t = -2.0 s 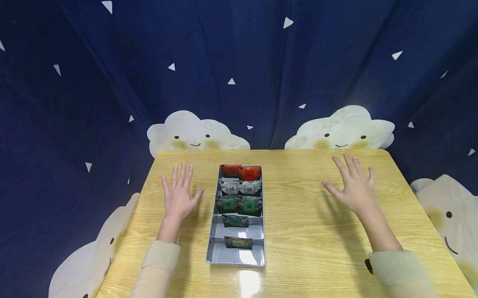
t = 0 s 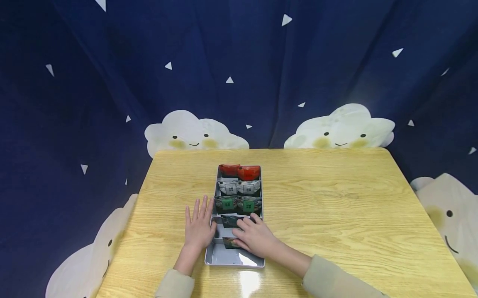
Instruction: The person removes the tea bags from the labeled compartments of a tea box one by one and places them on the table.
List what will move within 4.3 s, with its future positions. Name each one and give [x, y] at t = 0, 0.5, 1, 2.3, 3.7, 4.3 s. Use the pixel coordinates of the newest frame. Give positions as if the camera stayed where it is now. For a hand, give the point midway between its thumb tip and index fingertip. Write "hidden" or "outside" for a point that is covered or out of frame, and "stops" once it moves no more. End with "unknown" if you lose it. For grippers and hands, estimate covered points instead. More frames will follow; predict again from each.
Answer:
tea bag with yellow label: [232, 243] [233, 243] [242, 233] [279, 194] [275, 198] [275, 197]
right hand: [236, 238] [238, 238] [246, 224] [280, 184] [275, 187] [276, 183]

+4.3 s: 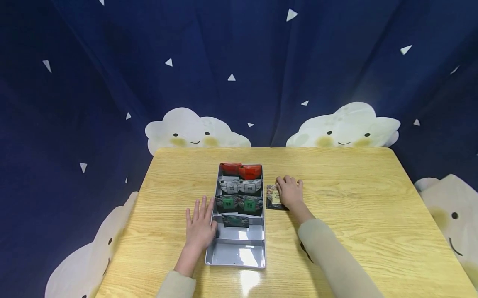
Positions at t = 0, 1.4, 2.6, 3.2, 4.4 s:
tea bag with teal label: [236, 221] [236, 221] [236, 221] [233, 221] [290, 187]
right hand: [278, 182] [243, 207] [235, 215] [236, 215] [295, 179]

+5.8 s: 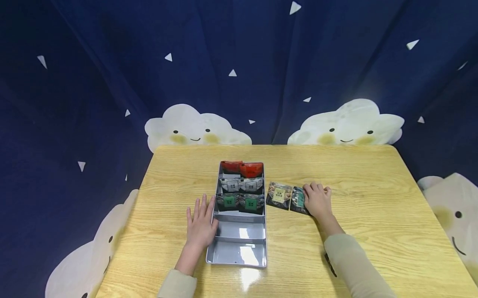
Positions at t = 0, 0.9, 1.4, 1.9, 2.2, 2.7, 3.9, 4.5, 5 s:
right hand: [305, 190] [302, 185] [303, 185] [303, 184] [298, 178] [266, 183] [249, 195] stops

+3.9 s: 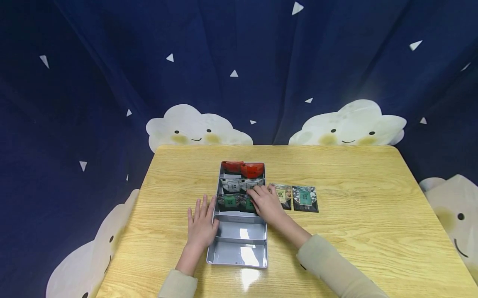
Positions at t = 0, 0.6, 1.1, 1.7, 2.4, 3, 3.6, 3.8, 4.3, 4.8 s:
tea bag with green label: [249, 204] [250, 203] [250, 202] [280, 190] [329, 193] [328, 200] [325, 200] [325, 200] [324, 200] [331, 200]
right hand: [250, 196] [252, 197] [251, 196] [285, 181] [334, 183] [332, 188] [329, 189] [328, 189] [329, 188] [314, 182]

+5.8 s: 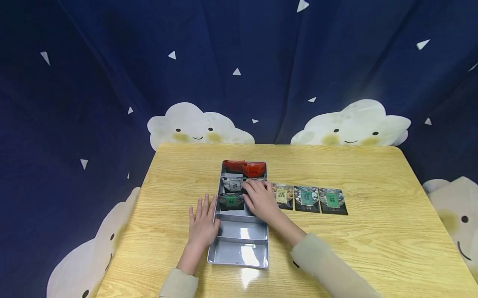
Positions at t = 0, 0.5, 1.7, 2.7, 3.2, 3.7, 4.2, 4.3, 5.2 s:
tea bag with green label: [232, 201] [232, 201] [230, 199] [259, 185] [302, 182] [351, 190] [361, 203] [359, 204] [351, 202]
right hand: [245, 189] [232, 192] [232, 193] [264, 178] [308, 175] [358, 181] [365, 190] [362, 190] [355, 191]

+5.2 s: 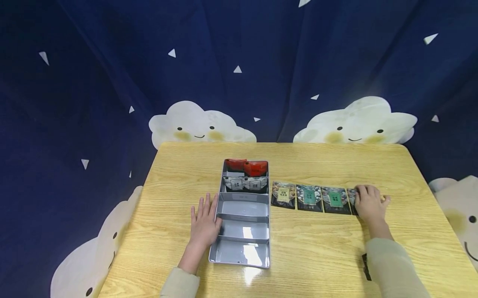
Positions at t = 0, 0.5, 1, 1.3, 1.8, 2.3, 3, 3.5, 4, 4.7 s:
tea bag with white label: [255, 184] [255, 184] [255, 184] [255, 184] [255, 184] [255, 184] [252, 185] [253, 183] [268, 175] [286, 203]
right hand: [359, 190] [358, 188] [337, 173] [310, 169] [269, 175] [255, 178] [254, 182] [256, 177] [275, 169] [291, 193]

